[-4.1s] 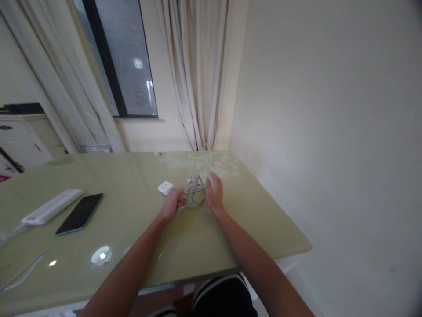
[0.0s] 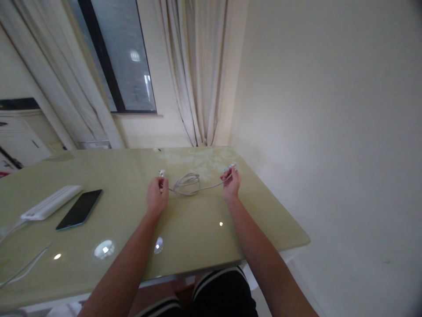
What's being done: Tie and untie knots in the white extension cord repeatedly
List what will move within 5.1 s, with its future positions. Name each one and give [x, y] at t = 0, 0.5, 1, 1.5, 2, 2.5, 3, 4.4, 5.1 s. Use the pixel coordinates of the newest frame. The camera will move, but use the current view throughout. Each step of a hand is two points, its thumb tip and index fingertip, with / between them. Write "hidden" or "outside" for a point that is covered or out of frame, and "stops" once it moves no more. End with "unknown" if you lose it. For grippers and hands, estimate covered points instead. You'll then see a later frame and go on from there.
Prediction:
left hand: [167, 180]/[166, 182] [173, 185]/[171, 182] [191, 196]/[189, 197] [190, 193]/[189, 194] [189, 189]/[187, 189] [194, 194]/[192, 195] [180, 183]/[180, 184] [178, 181]/[173, 180] [190, 191]/[194, 180]
right hand: [233, 167]/[230, 171] [221, 169]/[225, 170] [221, 170]/[221, 172] [219, 170]/[217, 174] [208, 173]/[207, 176] [203, 178]/[203, 187] [200, 181]/[203, 174] [208, 177]/[208, 177] [204, 178]/[211, 165]

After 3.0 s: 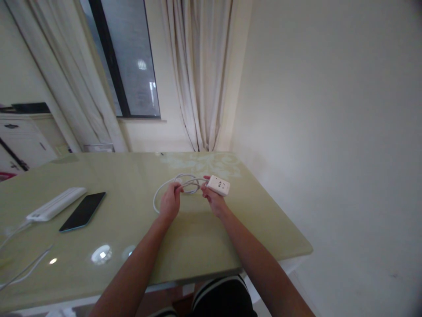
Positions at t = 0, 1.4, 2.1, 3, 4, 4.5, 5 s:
white extension cord: [192, 184] [194, 184] [194, 185] [199, 190] [199, 187] [189, 191] [193, 191]
left hand: [181, 188]/[182, 189] [180, 186]/[175, 185] [192, 196]/[196, 185] [188, 195]/[192, 185] [176, 194]/[178, 185] [181, 192]/[179, 185] [177, 187]/[178, 188]
right hand: [201, 187]/[205, 179] [209, 182]/[209, 183] [206, 183]/[213, 171] [217, 176]/[216, 178] [220, 177]/[217, 191] [192, 203]/[203, 210] [208, 185]/[209, 193]

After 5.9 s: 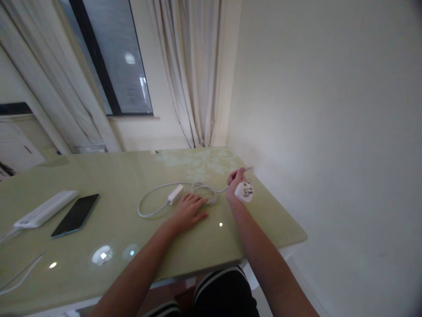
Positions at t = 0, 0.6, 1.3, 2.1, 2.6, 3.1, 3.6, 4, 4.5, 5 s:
white extension cord: [195, 189] [192, 192] [194, 191] [188, 193] [189, 188] [186, 187] [180, 184] [186, 185] stops
left hand: [206, 211]/[207, 202] [184, 189]/[188, 196] [188, 188]/[186, 185] [201, 205]/[204, 199] [197, 198]/[201, 197] [187, 190]/[190, 194] [173, 184]/[178, 191] [186, 190]/[186, 194] stops
right hand: [243, 167]/[232, 176] [225, 169]/[220, 183] [222, 169]/[219, 185] [226, 172]/[216, 181] [228, 170]/[215, 180] [189, 188]/[189, 195] [224, 167]/[214, 177] [200, 180]/[195, 190] [203, 178]/[206, 184] [189, 189]/[190, 191]

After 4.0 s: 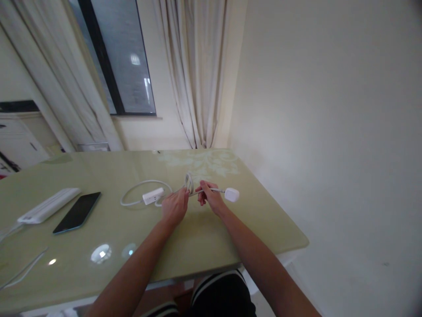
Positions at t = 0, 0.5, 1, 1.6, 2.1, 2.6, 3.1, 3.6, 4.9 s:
white extension cord: [188, 186] [187, 185] [187, 185] [183, 185] [183, 184] [182, 181] [181, 181] [184, 183] [184, 182]
left hand: [188, 191]/[187, 195] [185, 190]/[185, 195] [186, 190]/[185, 193] [183, 189]/[182, 192] [183, 191]/[186, 184] [185, 193]/[190, 179] [190, 194]/[192, 183] unknown
right hand: [201, 181]/[196, 191] [205, 180]/[208, 185] [191, 190]/[192, 192] [201, 185]/[204, 175] [188, 200]/[190, 190] [191, 191]/[193, 181] [191, 192]/[191, 181] [209, 182]/[209, 178] [217, 174]/[216, 170]

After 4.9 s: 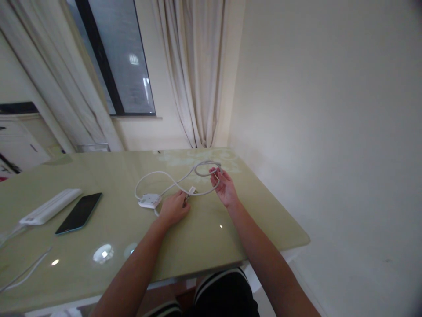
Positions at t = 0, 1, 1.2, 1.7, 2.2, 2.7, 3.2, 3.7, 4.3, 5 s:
left hand: [185, 202]/[187, 197] [185, 200]/[178, 199] [190, 199]/[183, 196] [194, 202]/[193, 197] [186, 187]/[185, 181] [177, 183]/[175, 179] [184, 185]/[185, 181] [179, 184]/[180, 184] [168, 180]/[164, 173] [169, 193]/[166, 191]
right hand: [217, 173]/[217, 169] [222, 172]/[223, 169] [223, 172]/[225, 168] [220, 172]/[221, 168] [201, 186]/[202, 181] [196, 188]/[200, 181] [201, 181]/[198, 184] [201, 180]/[197, 179] [206, 176]/[206, 179] [220, 170]/[223, 181]

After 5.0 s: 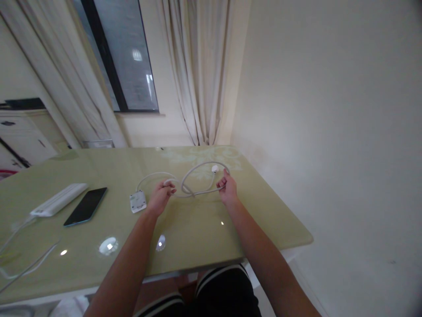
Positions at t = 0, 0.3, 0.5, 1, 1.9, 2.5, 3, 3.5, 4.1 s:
white extension cord: [187, 186] [188, 185] [188, 186] [190, 186] [191, 196] [189, 191] [185, 184] [191, 186] [195, 188]
left hand: [172, 190]/[169, 188] [161, 178]/[157, 180] [159, 179]/[154, 183] [160, 180]/[154, 184] [170, 180]/[167, 186] [160, 179]/[166, 178] [162, 178]/[167, 178] [167, 178]/[172, 180] [173, 179]/[176, 183]
right hand: [223, 167]/[226, 178] [237, 169]/[236, 177] [241, 169]/[240, 176] [248, 167]/[249, 177] [240, 173]/[248, 175] [220, 177]/[212, 165] [193, 189]/[196, 188] [232, 168]/[226, 175] [237, 167]/[233, 179]

